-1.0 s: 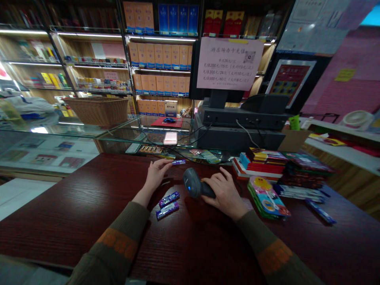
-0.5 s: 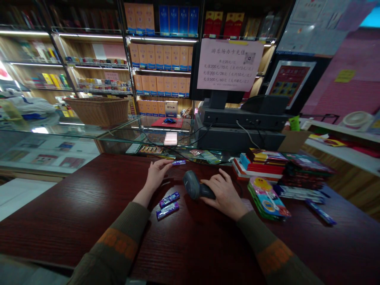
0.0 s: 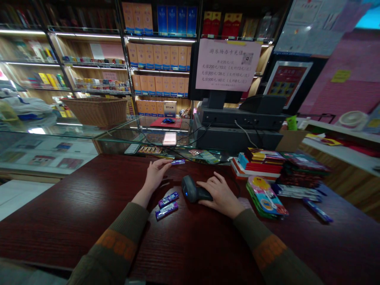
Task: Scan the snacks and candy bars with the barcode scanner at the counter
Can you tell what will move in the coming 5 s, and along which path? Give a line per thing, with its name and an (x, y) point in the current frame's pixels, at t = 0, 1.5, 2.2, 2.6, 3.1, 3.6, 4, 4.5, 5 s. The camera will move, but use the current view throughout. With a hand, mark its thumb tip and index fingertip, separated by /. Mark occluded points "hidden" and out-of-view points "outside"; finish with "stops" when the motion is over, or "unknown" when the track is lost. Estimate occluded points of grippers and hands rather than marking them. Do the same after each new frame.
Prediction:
purple candy bar: (178, 162) (192, 168) (224, 175) (266, 186) (315, 206) (324, 219) (320, 216) (318, 213) (314, 208)
left hand: (170, 164)/(172, 163) (185, 170)/(186, 160) (214, 176)/(220, 171) (253, 185)/(259, 180) (300, 202)/(302, 196) (314, 209)/(312, 205) (308, 208)/(304, 207) (309, 212)/(309, 211) (309, 212)/(309, 213)
right hand: (199, 201)/(197, 184) (201, 172)/(199, 167) (233, 178)/(230, 173) (274, 189)/(269, 182) (319, 208)/(315, 205) (325, 222)/(324, 222) (322, 221)/(323, 222) (317, 213)/(319, 214) (315, 210)/(317, 211)

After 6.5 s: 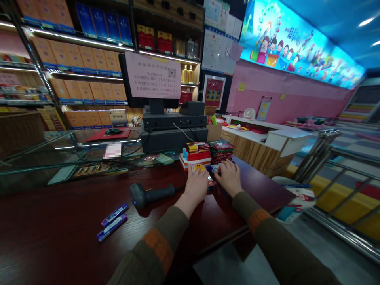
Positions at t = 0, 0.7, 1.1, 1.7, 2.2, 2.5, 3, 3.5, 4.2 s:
purple candy bar: (115, 215) (115, 215) (115, 215) (115, 215) (123, 195) (127, 185) (124, 187) (124, 186) (126, 178)
left hand: (209, 180)/(209, 174) (170, 174)/(174, 168) (135, 175)/(143, 170) (119, 199)/(124, 190) (131, 176)/(134, 173) (127, 172)/(132, 171) (124, 190)/(122, 187) (121, 189)/(123, 187) (127, 181)/(127, 175)
right hand: (217, 171)/(219, 171) (186, 170)/(187, 170) (165, 174)/(166, 175) (156, 176)/(157, 177) (160, 174)/(159, 176) (155, 173)/(155, 174) (148, 176)/(148, 177) (145, 178)/(144, 180) (136, 176)/(136, 174)

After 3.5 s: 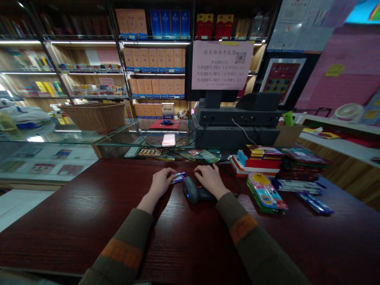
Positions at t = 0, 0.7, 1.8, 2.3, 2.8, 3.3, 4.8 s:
dark gray barcode scanner: (195, 192) (195, 192) (195, 191) (196, 184) (193, 180) (193, 183) (199, 190)
purple candy bar: (179, 175) (185, 169) (176, 164) (174, 164) (175, 166) (175, 165) (179, 165)
left hand: (175, 176)/(176, 175) (183, 171)/(183, 166) (170, 167)/(172, 165) (168, 167)/(169, 165) (170, 167)/(172, 166) stops
right hand: (197, 172)/(195, 174) (192, 168)/(190, 166) (204, 202)/(197, 180) (205, 192)/(199, 180) (195, 190)/(197, 181) (197, 194)/(197, 183) (197, 171)/(195, 168)

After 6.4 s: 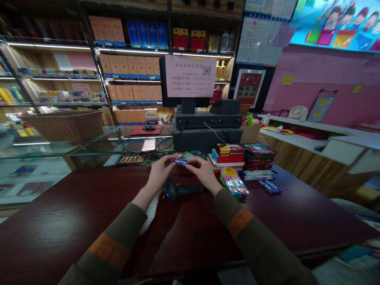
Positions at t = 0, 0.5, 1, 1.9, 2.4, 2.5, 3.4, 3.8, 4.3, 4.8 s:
purple candy bar: (180, 162) (193, 157) (211, 155) (227, 144) stops
left hand: (175, 163)/(176, 159) (185, 159)/(188, 156) (200, 160)/(206, 152) (219, 157)/(221, 142) (216, 155)/(220, 143) (216, 155)/(220, 144) (201, 157)/(206, 146) (182, 157)/(187, 149) (160, 166)/(165, 159) (153, 178)/(156, 171)
right hand: (186, 166)/(187, 163) (199, 161)/(199, 160) (215, 159)/(215, 158) (234, 145)/(232, 142) (234, 145)/(230, 142) (234, 145)/(230, 141) (229, 148)/(223, 143) (215, 154)/(208, 149) (200, 164)/(193, 160) (192, 171)/(185, 168)

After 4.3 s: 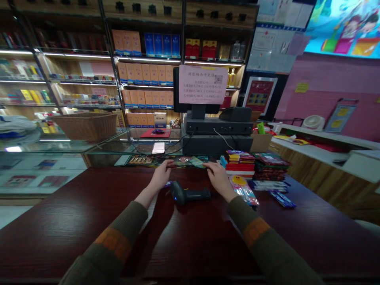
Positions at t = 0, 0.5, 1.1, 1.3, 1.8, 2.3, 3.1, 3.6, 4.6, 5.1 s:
purple candy bar: (168, 184) (168, 184) (165, 183) (165, 184) (170, 171) (175, 172) stops
left hand: (169, 169)/(174, 162) (162, 180)/(165, 173) (162, 190)/(165, 181) (162, 187)/(166, 181) (166, 175)/(166, 167) (171, 177)/(171, 167) (169, 176)/(169, 167) (172, 177)/(171, 171) (174, 181)/(177, 172) (170, 176)/(170, 173)
right hand: (209, 169)/(202, 165) (200, 176)/(193, 173) (189, 182)/(183, 182) (188, 183)/(183, 183) (187, 175)/(183, 169) (183, 175)/(181, 171) (185, 173)/(184, 172) (186, 173)/(186, 171) (186, 170)/(186, 168) (185, 173)/(184, 169)

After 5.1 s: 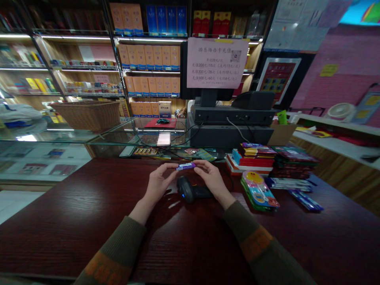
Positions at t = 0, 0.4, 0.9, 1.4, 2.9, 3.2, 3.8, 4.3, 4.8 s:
purple candy bar: (186, 166) (174, 161) (169, 161) (172, 163) (173, 163) (173, 164) (177, 164) (185, 167) (185, 163)
left hand: (177, 172)/(177, 168) (166, 167)/(165, 164) (161, 167)/(161, 164) (164, 168)/(164, 166) (164, 169)/(165, 166) (164, 169)/(165, 166) (168, 169)/(169, 166) (176, 171)/(177, 168) (177, 165)/(176, 165)
right hand: (194, 168)/(193, 164) (193, 189)/(191, 172) (200, 197)/(194, 185) (194, 198)/(189, 183) (194, 202)/(191, 186) (194, 205)/(191, 185) (195, 173)/(191, 166) (195, 169)/(192, 164) (195, 165)/(193, 163)

